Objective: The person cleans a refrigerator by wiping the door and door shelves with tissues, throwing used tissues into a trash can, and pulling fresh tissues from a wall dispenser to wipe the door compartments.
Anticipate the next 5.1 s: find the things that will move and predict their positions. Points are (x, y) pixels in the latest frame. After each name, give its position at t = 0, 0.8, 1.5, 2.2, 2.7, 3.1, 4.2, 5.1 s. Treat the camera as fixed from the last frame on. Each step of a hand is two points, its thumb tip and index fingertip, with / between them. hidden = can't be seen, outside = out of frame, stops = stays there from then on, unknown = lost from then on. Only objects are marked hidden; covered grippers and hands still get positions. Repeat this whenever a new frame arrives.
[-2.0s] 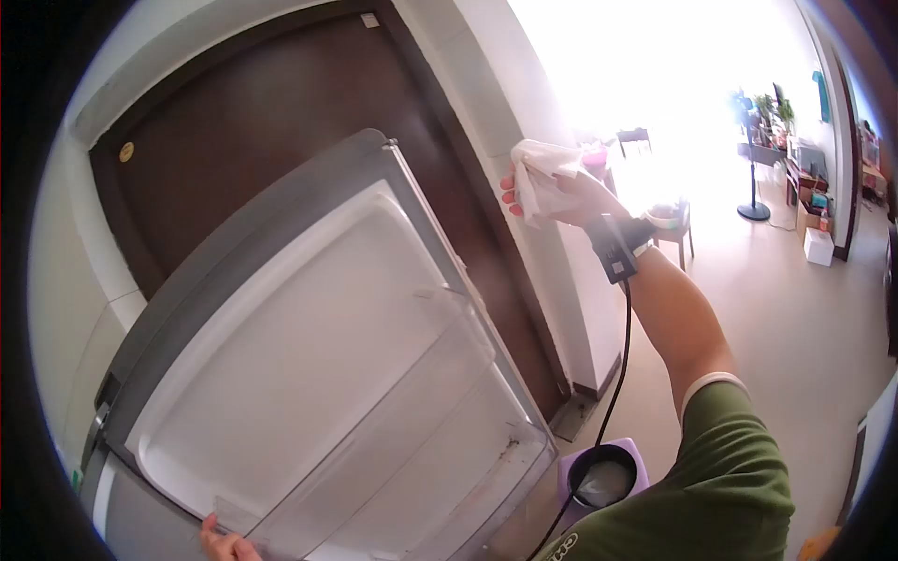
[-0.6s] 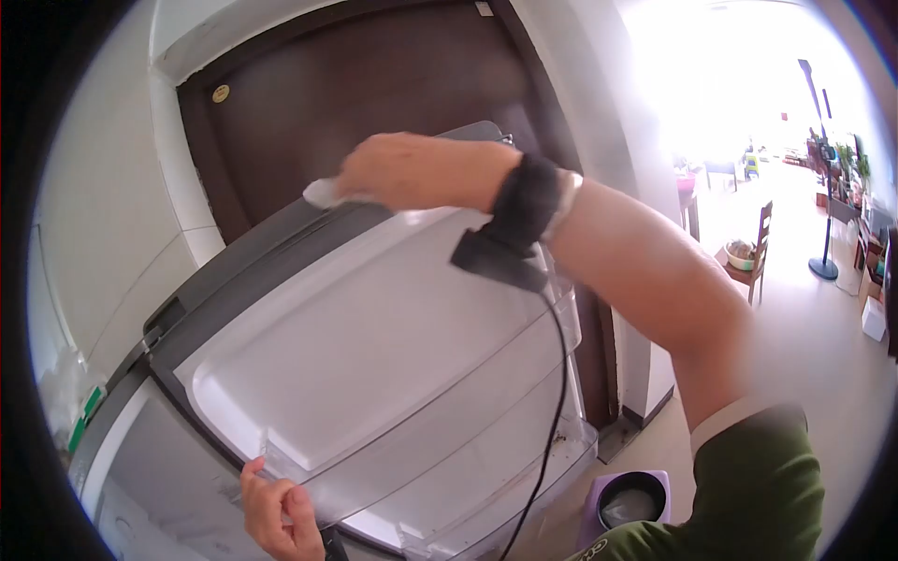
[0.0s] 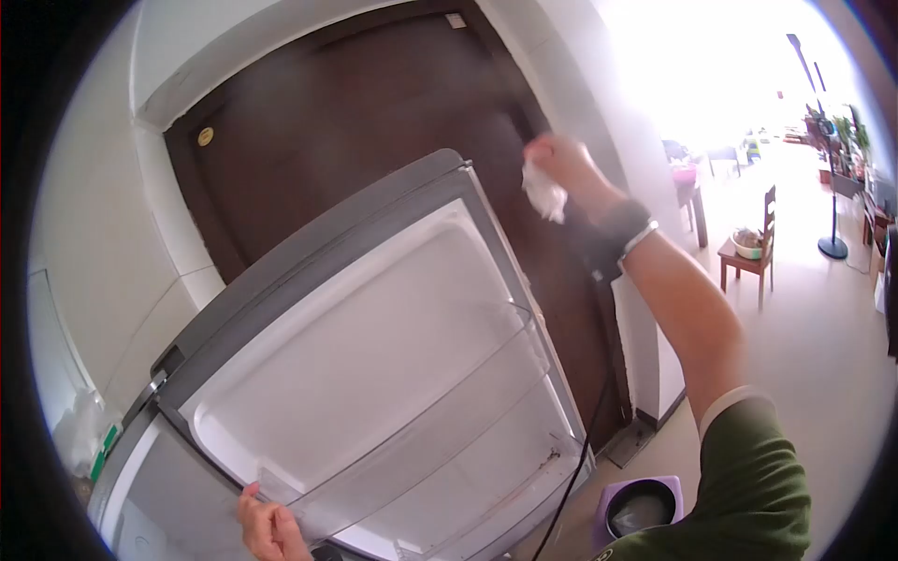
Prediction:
white tissue: (543, 192) (182, 353) (176, 355) (153, 333) (165, 325) (165, 392) (519, 173) (517, 417)
gray refrigerator door with clear shelves: (386, 372) (304, 445) (291, 450) (293, 458) (295, 452) (312, 443) (378, 382) (400, 398)
left hand: (279, 506)/(281, 506) (295, 495)/(293, 505) (286, 500)/(283, 510) (288, 506)/(284, 519) (295, 501)/(289, 512) (301, 500)/(294, 507) (284, 499)/(286, 503) (526, 458)/(476, 410)
right hand: (530, 156)/(521, 157) (176, 350)/(169, 347) (171, 353)/(174, 348) (135, 331)/(140, 337) (145, 306)/(150, 300) (168, 392)/(170, 381) (539, 150)/(522, 160) (550, 384)/(503, 380)

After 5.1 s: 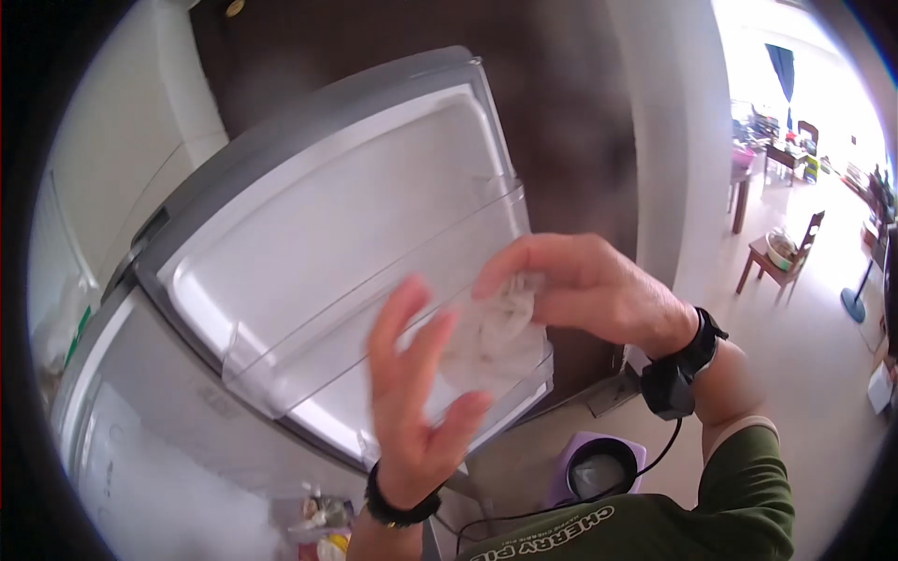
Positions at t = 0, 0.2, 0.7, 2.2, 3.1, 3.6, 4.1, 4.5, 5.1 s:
white tissue: (491, 334) (480, 326) (453, 322) (323, 144) (246, 370) (317, 416) (234, 263) (215, 277) (416, 157)
gray refrigerator door with clear shelves: (365, 273) (365, 273) (365, 273) (299, 303) (319, 313) (319, 313) (319, 313) (319, 313) (330, 285)
left hand: (488, 387)/(444, 311) (474, 352)/(439, 301) (443, 350)/(418, 330) (281, 342)/(273, 346) (259, 457)/(254, 447) (243, 475)/(241, 466) (251, 463)/(250, 453) (271, 380)/(257, 358) (273, 366)/(267, 346)
right hand: (542, 304)/(486, 283) (508, 317)/(471, 278) (467, 353)/(457, 275) (341, 144)/(326, 144) (285, 416)/(278, 405) (350, 459)/(346, 451) (242, 261)/(228, 249) (251, 283)/(243, 282) (415, 149)/(410, 152)

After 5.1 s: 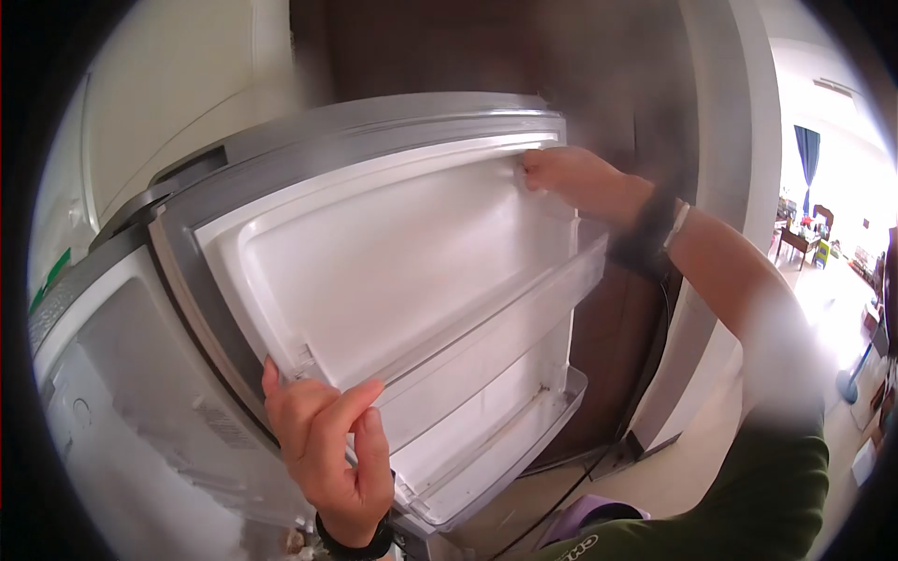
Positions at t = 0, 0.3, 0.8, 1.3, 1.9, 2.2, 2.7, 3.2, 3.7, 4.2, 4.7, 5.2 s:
white tissue: (540, 194) (536, 264) (494, 269) (494, 289) (299, 340) (344, 371) (515, 302) (550, 315) (357, 421) (492, 332) (585, 300) (406, 423)
gray refrigerator door with clear shelves: (428, 316) (422, 311) (415, 315) (398, 318) (401, 336) (408, 347) (412, 326) (426, 327) (410, 348) (410, 342) (436, 328) (396, 342)
left hand: (369, 416)/(371, 390) (355, 416)/(363, 392) (360, 421)/(368, 397) (359, 412)/(363, 389) (351, 411)/(355, 383) (334, 410)/(337, 381) (333, 418)/(337, 390) (322, 414)/(330, 386) (323, 414)/(329, 390) (331, 414)/(334, 396) (314, 416)/(323, 390) (327, 415)/(331, 398)
right hand: (543, 186)/(534, 187) (536, 257)/(526, 261) (488, 255)/(473, 252) (497, 289)/(501, 283) (319, 340)/(307, 329) (362, 362)/(356, 362) (516, 287)/(512, 287) (537, 322)/(543, 320) (355, 419)/(341, 413) (494, 317)/(496, 308) (590, 294)/(598, 294) (400, 408)/(401, 418)

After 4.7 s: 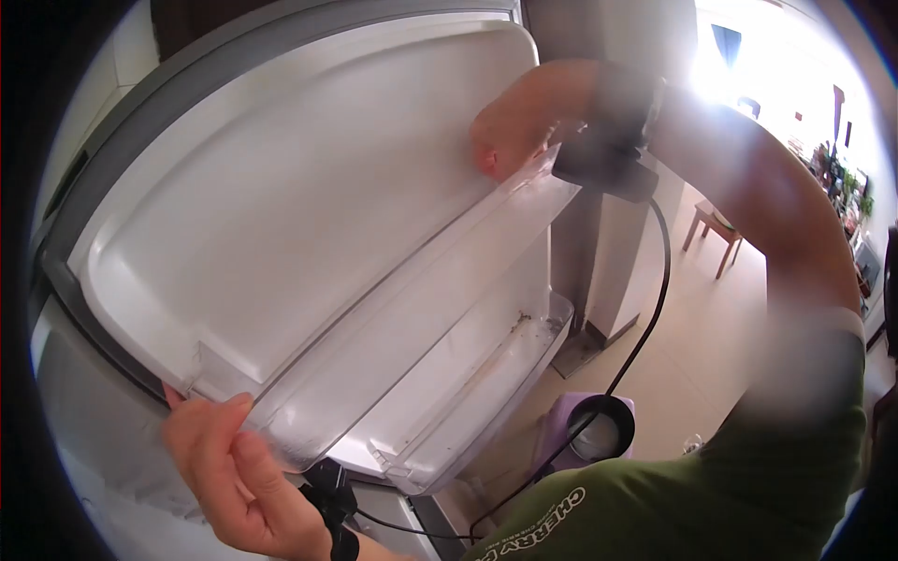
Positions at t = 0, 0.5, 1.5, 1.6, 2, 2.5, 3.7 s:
white tissue: (519, 189) (342, 401) (358, 359) (365, 315) (264, 328) (354, 356) (498, 86)
gray refrigerator door with clear shelves: (351, 266) (287, 321) (284, 343) (288, 333) (354, 277) (340, 242) (396, 218)
left hand: (235, 434)/(233, 396) (245, 429)/(242, 404) (252, 422)/(249, 399) (253, 426)/(249, 399) (229, 446)/(192, 408) (245, 434)/(224, 399) (237, 413)/(234, 407)
right hand: (524, 181)/(533, 179) (325, 387)/(337, 395) (306, 362)/(343, 361) (306, 327)/(334, 326) (236, 316)/(248, 294) (282, 361)/(326, 362) (508, 93)/(509, 94)

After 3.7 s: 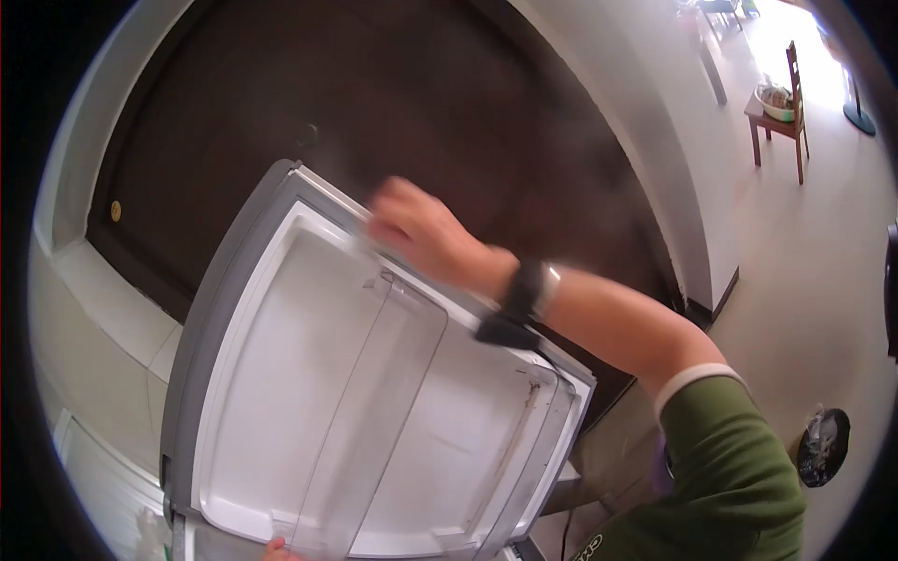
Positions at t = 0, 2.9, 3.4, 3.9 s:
white tissue: (368, 245) hidden hidden (414, 260)
gray refrigerator door with clear shelves: (365, 400) hidden hidden (388, 397)

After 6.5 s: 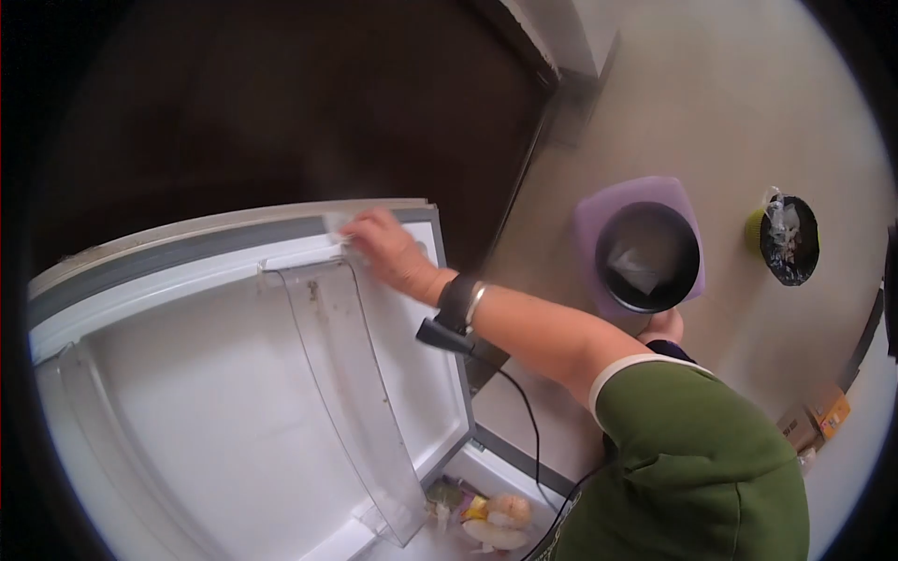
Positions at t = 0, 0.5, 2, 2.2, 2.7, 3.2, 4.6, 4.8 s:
white tissue: hidden (453, 418) (258, 502) (310, 391) (343, 336) (359, 425) (364, 417) (367, 424)
gray refrigerator door with clear shelves: hidden (211, 438) outside (222, 508) (243, 492) stops

